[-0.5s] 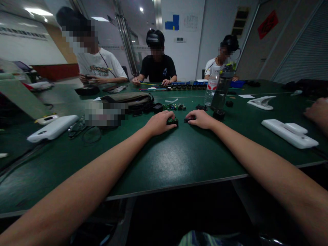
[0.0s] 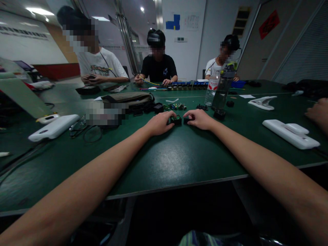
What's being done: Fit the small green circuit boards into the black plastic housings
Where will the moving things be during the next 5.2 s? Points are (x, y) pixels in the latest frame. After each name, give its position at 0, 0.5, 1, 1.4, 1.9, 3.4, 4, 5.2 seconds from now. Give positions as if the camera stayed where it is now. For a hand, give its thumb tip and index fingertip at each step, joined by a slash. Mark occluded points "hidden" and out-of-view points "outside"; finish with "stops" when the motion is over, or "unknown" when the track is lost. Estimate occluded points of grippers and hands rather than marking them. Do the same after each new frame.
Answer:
flat black housing lid: (188, 120) (188, 118) (186, 120) (186, 115) (184, 119) (179, 121) (179, 120) (179, 116)
left hand: (173, 125)/(176, 119) (174, 126)/(176, 120) (174, 126)/(176, 120) (175, 126)/(175, 119) (179, 123)/(177, 121) (176, 120)/(178, 118) stops
right hand: (188, 124)/(183, 120) (188, 121)/(189, 120) (189, 120)/(185, 120) (186, 117)/(185, 117) (182, 122)/(179, 122) (181, 124)/(180, 121) (181, 124)/(181, 122) (183, 120)/(180, 118)

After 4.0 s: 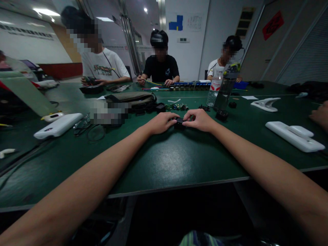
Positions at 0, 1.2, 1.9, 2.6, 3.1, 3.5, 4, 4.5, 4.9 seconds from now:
flat black housing lid: (180, 120) (181, 116) (190, 112) (181, 119) (180, 121) (181, 121) (181, 122) (180, 123) (182, 121)
left hand: (176, 121)/(180, 118) (179, 121)/(177, 117) (181, 128)/(179, 119) (181, 124)/(181, 116) (180, 124)/(177, 121) (180, 125)/(178, 122) (180, 126)/(178, 123) (180, 131)/(176, 125) (178, 128)/(173, 120)
right hand: (182, 124)/(183, 123) (185, 120)/(182, 118) (187, 113)/(187, 109) (185, 118)/(180, 116) (183, 122)/(180, 119) (183, 124)/(180, 120) (183, 125)/(180, 122) (183, 127)/(181, 124) (183, 127)/(180, 121)

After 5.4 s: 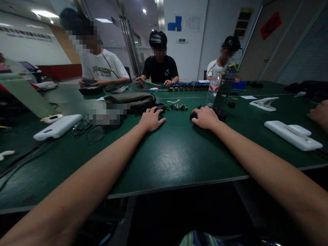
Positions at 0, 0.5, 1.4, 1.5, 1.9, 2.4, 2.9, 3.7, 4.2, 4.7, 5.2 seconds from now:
black plastic housing with circuit board: (194, 116) (206, 116) (211, 116) stops
black plastic housing: (160, 107) (160, 107) (160, 107) (160, 107) (160, 107) (160, 111) (158, 111) (164, 115) (170, 117) (170, 119) (167, 120)
small green circuit board: (183, 107) (183, 107) (183, 107) (173, 108) (172, 110) (175, 113) (174, 113) (169, 115) (169, 116) stops
left hand: (166, 119)/(163, 110) (164, 117)/(159, 107) (164, 118)/(164, 106) (164, 118)/(165, 107) (165, 118)/(164, 109) (164, 117)/(162, 106) (161, 115)/(162, 106) (166, 119)/(167, 110) (173, 120)/(175, 111) (173, 122)/(176, 116) (172, 123)/(177, 117)
right hand: (192, 119)/(192, 113) (206, 114)/(204, 112) (178, 111)/(176, 102) (178, 110)/(177, 104) (177, 109)/(175, 106) (183, 104)/(182, 108) (183, 105)/(184, 107) (177, 118)/(173, 114) (188, 110)/(189, 109) (183, 114)/(186, 112) (179, 120)/(175, 118)

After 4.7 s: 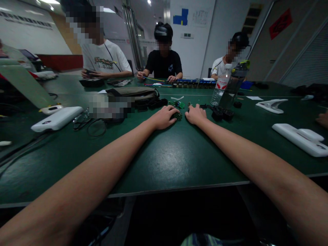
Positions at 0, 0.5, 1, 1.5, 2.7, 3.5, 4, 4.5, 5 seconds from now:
left hand: (176, 120)/(180, 114) (176, 120)/(181, 115) (171, 121)/(171, 114) (172, 121)/(174, 113) (171, 119)/(174, 113) (173, 120)/(175, 113) (174, 120)/(174, 114) stops
right hand: (187, 112)/(189, 109) (182, 118)/(178, 115) (186, 116)/(184, 113) (183, 120)/(179, 112) (177, 120)/(172, 112) (179, 120)/(175, 113) (176, 122)/(173, 113) (185, 118)/(181, 114) (186, 116)/(183, 113)

